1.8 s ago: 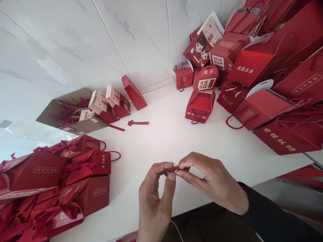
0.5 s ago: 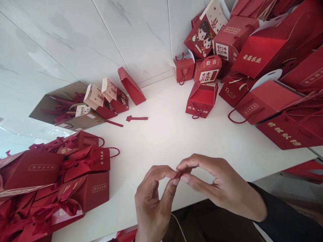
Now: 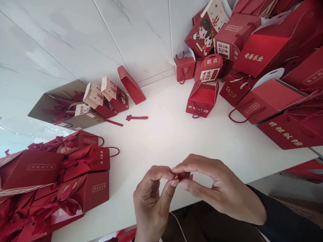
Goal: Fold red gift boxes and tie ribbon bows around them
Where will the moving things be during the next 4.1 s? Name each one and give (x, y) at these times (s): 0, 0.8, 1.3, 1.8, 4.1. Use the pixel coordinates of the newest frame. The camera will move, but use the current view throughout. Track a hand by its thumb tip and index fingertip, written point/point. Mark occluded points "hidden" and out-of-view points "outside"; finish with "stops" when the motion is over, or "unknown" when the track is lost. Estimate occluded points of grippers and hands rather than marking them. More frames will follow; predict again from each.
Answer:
red ribbon strap with gold pin: (178, 176) (182, 175) (184, 177) (184, 176) (186, 168)
left hand: (176, 178)/(173, 179) (179, 176)/(175, 174) (177, 176)/(174, 164) (181, 174)/(182, 179) unknown
right hand: (180, 182)/(170, 177) (186, 174)/(178, 175) (190, 174)/(184, 178) (186, 173)/(183, 174) (182, 170)/(186, 172)

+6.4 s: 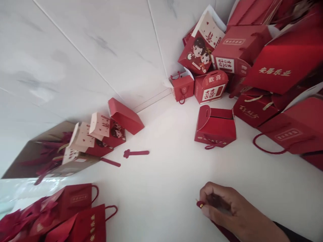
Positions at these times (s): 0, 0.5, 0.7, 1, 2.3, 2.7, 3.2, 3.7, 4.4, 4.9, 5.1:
plain red gift box: (127, 116) (127, 116) (127, 116) (130, 120) outside outside outside outside outside outside outside
red ribbon strap with gold pin: (201, 204) hidden hidden hidden hidden outside hidden outside outside hidden hidden

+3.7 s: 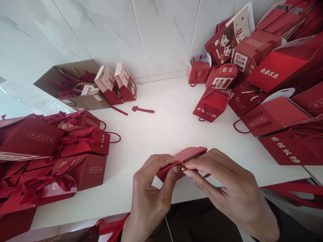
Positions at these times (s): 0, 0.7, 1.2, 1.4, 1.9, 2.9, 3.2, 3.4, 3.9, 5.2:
plain red gift box: (182, 162) (183, 161) (182, 161) (184, 162) (176, 160) (178, 161) (178, 161) (178, 161) (185, 163) (188, 169)
red ribbon strap with gold pin: (186, 169) (185, 170) (199, 178) (198, 178) (200, 180) (187, 177) (186, 184) (186, 184) (201, 176) (205, 188)
left hand: (177, 167)/(183, 164) (178, 169)/(183, 163) (179, 179)/(187, 175) (177, 177)/(183, 172) (179, 179)/(187, 175) (171, 176)/(184, 170) (174, 180)/(185, 177) (173, 179)/(182, 177) (173, 178)/(180, 165) (194, 182)/(192, 171)
right hand: (189, 169)/(187, 170) (188, 170)/(188, 171) (207, 176)/(203, 180) (206, 178)/(201, 181) (204, 179)/(201, 182) (196, 176)/(187, 177) (197, 179)/(188, 184) (196, 178)/(187, 182) (199, 178)/(198, 176) (202, 173)/(198, 177)

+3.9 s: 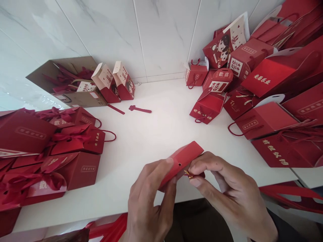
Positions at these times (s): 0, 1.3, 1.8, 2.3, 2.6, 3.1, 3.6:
plain red gift box: (180, 163) (181, 170) (178, 170) (176, 169) (176, 166) (175, 173) (174, 177)
red ribbon strap with gold pin: (195, 175) (198, 187) (196, 191) (196, 186) (197, 179) (187, 166) (183, 170)
left hand: (168, 177)/(174, 163) (188, 181)/(187, 170) (187, 184)/(191, 175) (179, 179)/(185, 178) (173, 176)/(182, 175) (178, 178)/(177, 169) (182, 181)/(180, 176)
right hand: (193, 178)/(192, 175) (196, 172)/(192, 176) (193, 171)/(187, 177) (190, 190)/(184, 179) (195, 178)/(179, 172) (193, 167)/(179, 166) (191, 168)/(176, 169)

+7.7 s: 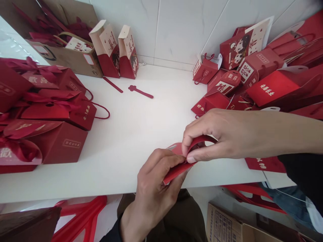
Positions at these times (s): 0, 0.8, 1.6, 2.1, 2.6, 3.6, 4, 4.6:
plain red gift box: (178, 166) (179, 167) (177, 163) (179, 165) (178, 166) (176, 154) (175, 149) (170, 156)
red ribbon strap with gold pin: (199, 142) (198, 148) (201, 153) (203, 157) (208, 156) (219, 152) (212, 164) (195, 134)
left hand: (187, 166)/(189, 161) (186, 169)/(186, 167) (184, 167)/(183, 157) (188, 171)/(188, 165) (187, 172)/(188, 166) (181, 160)/(186, 151) (177, 152)/(179, 139) (177, 149)/(182, 141)
right hand: (188, 158)/(186, 161) (188, 161)/(190, 166) (207, 154)/(196, 166) (192, 162)/(191, 166) (199, 152)/(197, 172) (218, 162)/(202, 144) (231, 183)/(238, 188) (184, 155)/(186, 147)

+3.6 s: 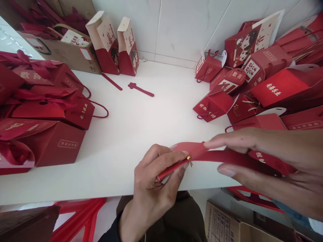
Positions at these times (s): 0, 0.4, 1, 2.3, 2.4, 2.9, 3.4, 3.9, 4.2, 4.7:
plain red gift box: (179, 158) (178, 153) (173, 160) (172, 154) (172, 155) stops
red ribbon strap with gold pin: (227, 158) (217, 169) (201, 137) (199, 128) (199, 130) (191, 139) (195, 142) (194, 135) (191, 132) (186, 131)
left hand: (184, 164)/(190, 155) (179, 155)/(182, 142) (180, 152)/(186, 145) (177, 143)/(179, 139) (177, 144)/(179, 140) (177, 145)/(182, 139) (175, 143)/(180, 138) (176, 145)/(181, 141) (177, 143)/(181, 140) (175, 142)/(181, 141)
right hand: (225, 168)/(208, 149) (239, 191)/(246, 196) (188, 160)/(192, 152) (192, 151)/(194, 152) (187, 151)/(195, 149) (187, 145)/(182, 153) (190, 148)/(183, 151) (189, 153)/(177, 149) (184, 149)/(180, 146) (184, 141)/(176, 146)

